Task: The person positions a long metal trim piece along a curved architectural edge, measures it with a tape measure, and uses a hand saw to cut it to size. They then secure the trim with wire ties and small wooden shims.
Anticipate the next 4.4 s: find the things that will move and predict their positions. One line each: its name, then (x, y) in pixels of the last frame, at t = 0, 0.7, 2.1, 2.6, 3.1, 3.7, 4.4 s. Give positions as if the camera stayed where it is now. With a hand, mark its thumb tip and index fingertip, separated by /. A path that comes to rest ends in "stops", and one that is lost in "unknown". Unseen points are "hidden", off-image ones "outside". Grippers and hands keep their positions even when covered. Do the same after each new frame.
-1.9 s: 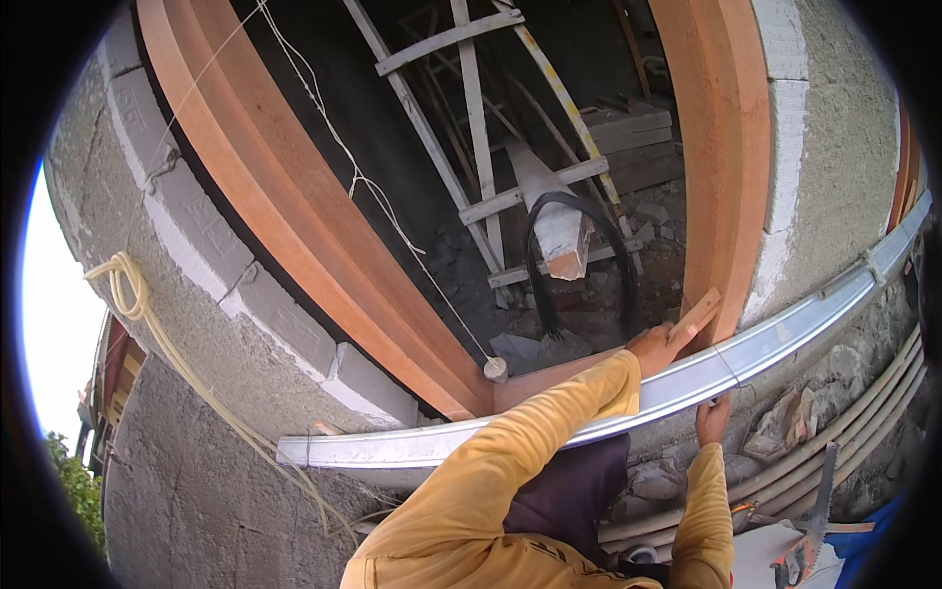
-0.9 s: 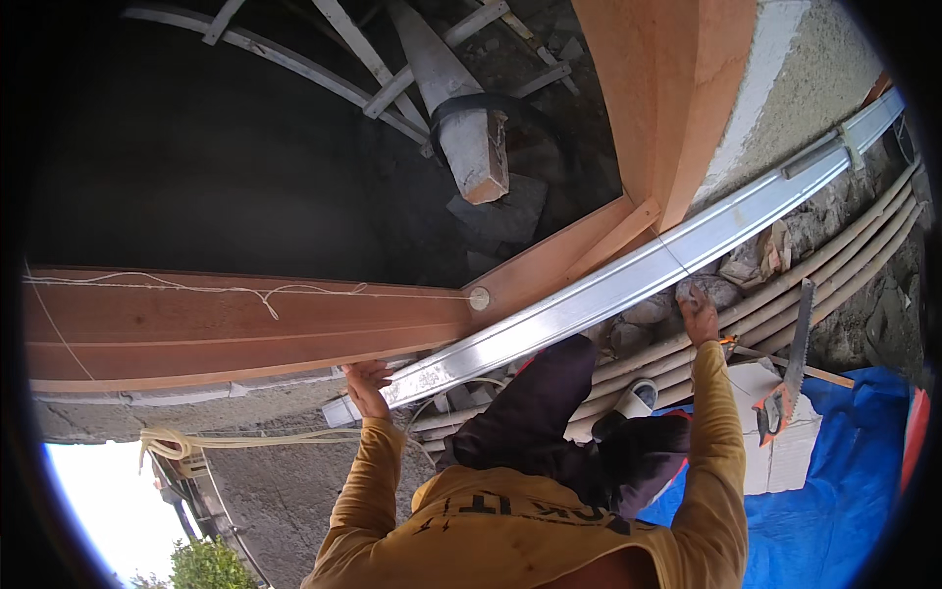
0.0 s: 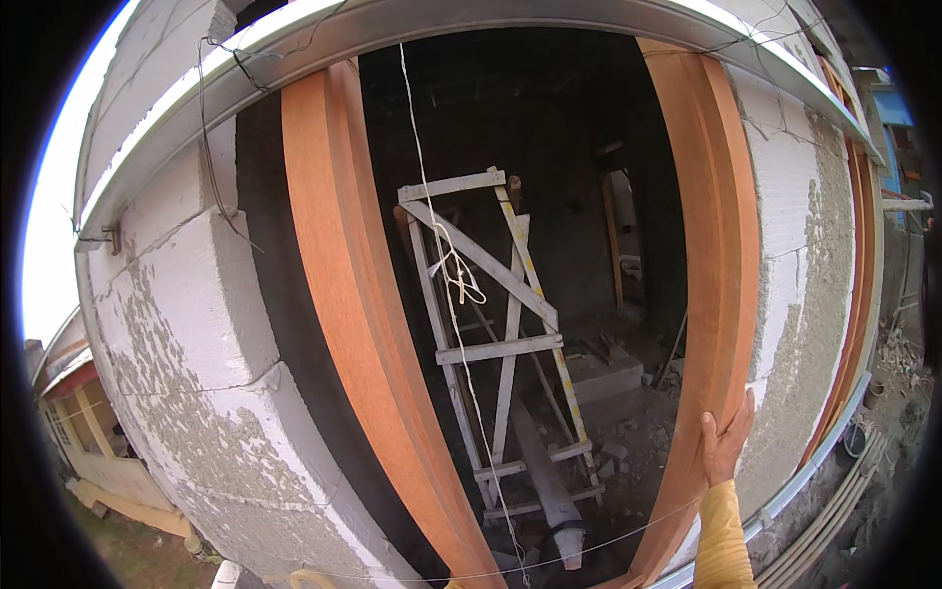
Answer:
left hand: (457, 538)/(456, 539) (463, 533)/(461, 535) (449, 548)/(445, 547) (446, 550)/(439, 549) (444, 566)/(440, 566) outside outside
right hand: (709, 419)/(746, 393) (714, 414)/(743, 396) (755, 475)/(774, 456) (677, 573)/(695, 565) (679, 584)/(686, 582) outside outside

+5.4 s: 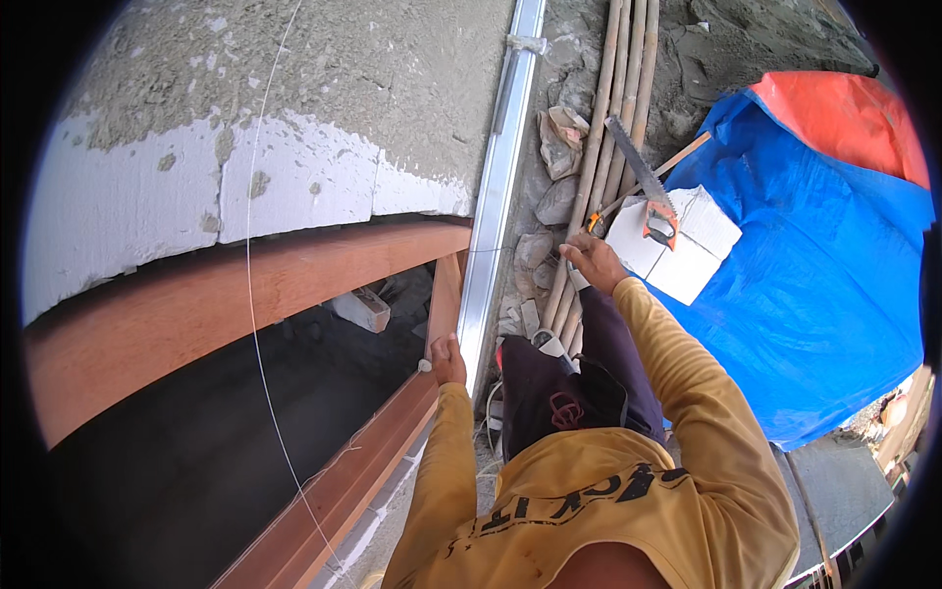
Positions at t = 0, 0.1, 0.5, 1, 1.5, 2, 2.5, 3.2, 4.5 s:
left hand: (452, 333)/(448, 335) (446, 318)/(437, 319) (443, 283)/(449, 280) (430, 288)/(440, 282) (444, 279)/(453, 278) (447, 272)/(453, 268) (450, 264)/(457, 263) (450, 268)/(454, 263) (474, 279)/(453, 267)
right hand: (566, 250)/(571, 245) (553, 230)/(557, 228) (509, 227)/(509, 229) (600, 213)/(604, 213) (588, 181)/(591, 174) (487, 146)/(491, 128) (441, 256)/(437, 215) (521, 158)/(527, 142) (515, 225)/(521, 218)

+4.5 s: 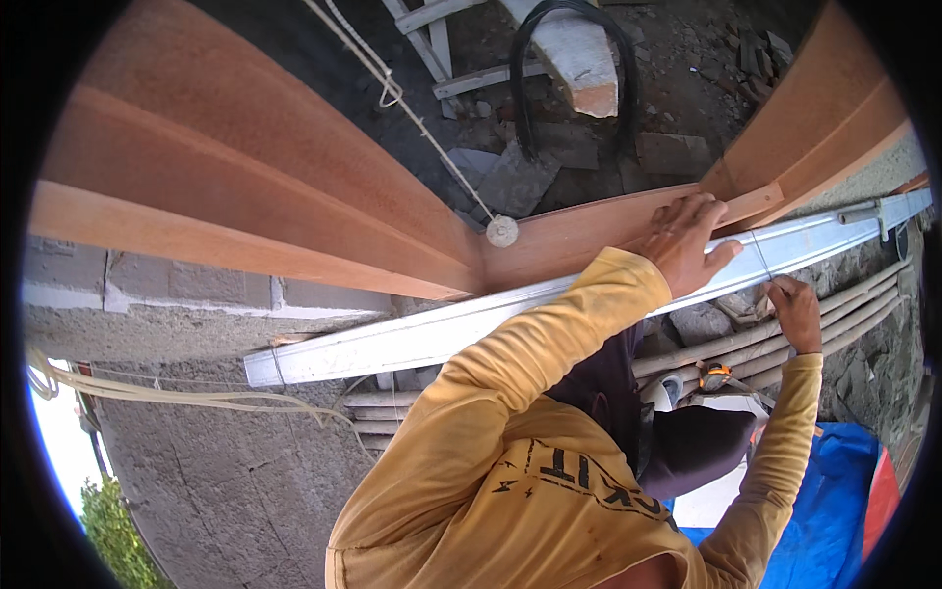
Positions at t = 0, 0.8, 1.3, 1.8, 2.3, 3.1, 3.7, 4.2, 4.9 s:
long metal pincers with orange bands: hidden hidden (122, 550) (136, 539) outside hidden (832, 347) (827, 333) (825, 320)
left hand: (736, 261)/(720, 217) (370, 378)/(375, 378) (163, 467)/(171, 463) (154, 516)/(155, 521) (145, 534)/(151, 526) (741, 319)/(710, 322) (710, 234)/(678, 190) (675, 210)/(648, 210) (667, 210)/(634, 218)
right hand: (774, 287)/(777, 291) (773, 284)/(774, 284) (762, 278)/(759, 278) (817, 279)/(815, 265) (653, 439)/(686, 364) (807, 495)/(814, 472) (770, 385)/(771, 350) (764, 379)/(773, 348) (781, 363)/(796, 351)

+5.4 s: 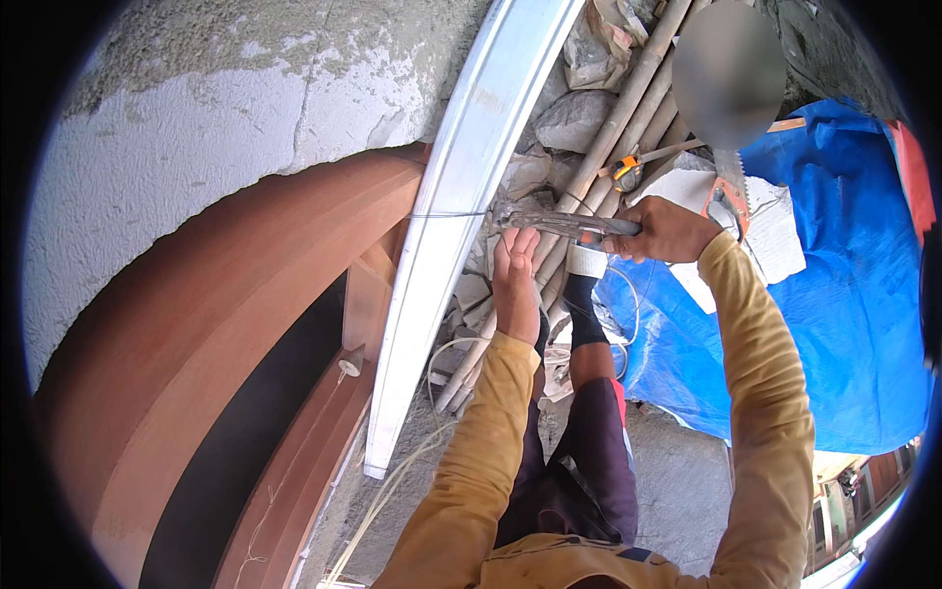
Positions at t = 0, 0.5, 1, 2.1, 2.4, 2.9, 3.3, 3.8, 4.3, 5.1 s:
long metal pincers with orange bands: (562, 222) (603, 230) (581, 183) (579, 230) (578, 188) (557, 273) (591, 244) (587, 178) (566, 255) (562, 274)
left hand: (519, 255)/(522, 227) (539, 184)/(568, 198) (563, 181)/(587, 154) (607, 202)/(623, 208) (638, 186)/(636, 185) (529, 286)/(565, 282) (570, 203)/(588, 219) (547, 156)/(577, 154) (577, 257)/(582, 250) (462, 300)/(479, 291)
right hand: (608, 247)/(620, 247) (658, 262)/(667, 202) (650, 158)/(645, 131) (661, 263)/(656, 200) (650, 169)/(639, 130) (606, 331)/(607, 345) (632, 324)/(652, 227) (648, 156)/(643, 122) (614, 293)/(626, 296) (593, 329)/(605, 324)

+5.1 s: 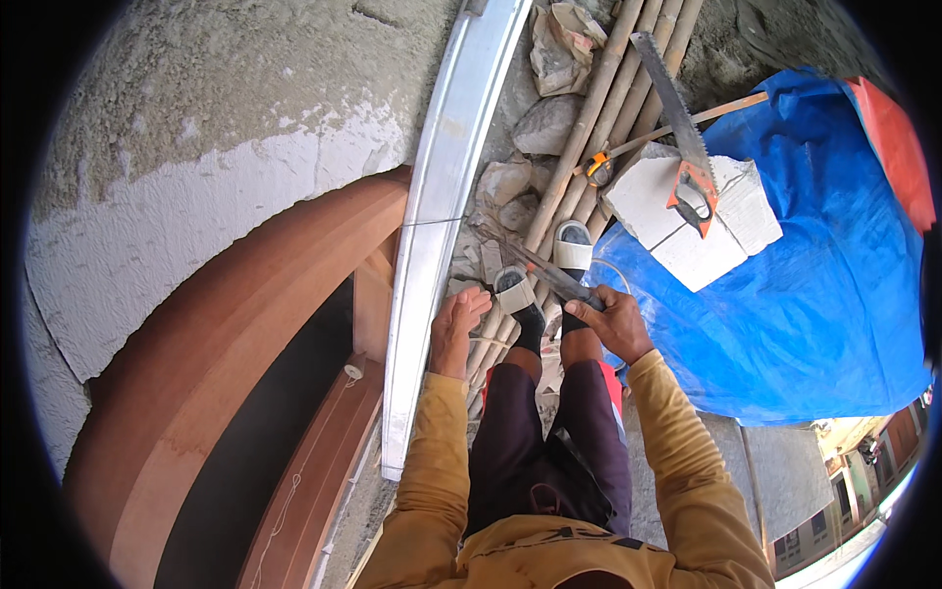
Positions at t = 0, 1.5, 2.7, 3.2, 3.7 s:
long metal pincers with orange bands: (539, 265) (503, 436) (499, 413) outside (551, 383)
left hand: (453, 295)/(469, 288) (504, 414)/(498, 417) (486, 417)/(486, 388) (418, 497)/(459, 455) outside
right hand: (570, 309)/(584, 306) (493, 238)/(506, 221) (537, 363)/(533, 324) (495, 519)/(484, 472) (555, 312)/(542, 301)

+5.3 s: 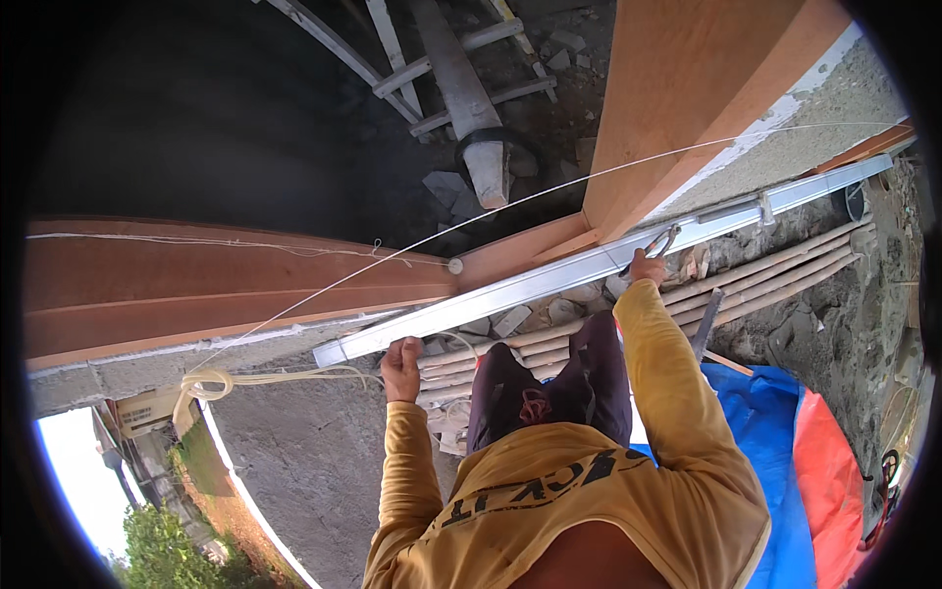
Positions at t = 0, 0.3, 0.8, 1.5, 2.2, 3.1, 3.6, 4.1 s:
orange and black tape measure: (644, 325) (644, 325) (644, 325) (642, 322) (659, 338) (543, 360) (582, 292) (552, 229)
white plumb bob on a string: (455, 267) (455, 267) (455, 267) (455, 267) (455, 267) (455, 267) (479, 254) (477, 244)
left hand: (409, 341)/(415, 343) (453, 333)/(449, 332) (470, 286)/(441, 260) (470, 283)/(439, 254) (554, 325)/(552, 300) (516, 321)/(515, 314) (495, 262)/(461, 237) (489, 247)/(469, 231)
right hand: (638, 250)/(654, 262) (634, 247)/(656, 261) (692, 295)/(693, 297) (643, 319)/(662, 319) (662, 348)/(678, 329) (552, 349)/(549, 343) (574, 269)/(579, 268) (527, 213)/(538, 205)

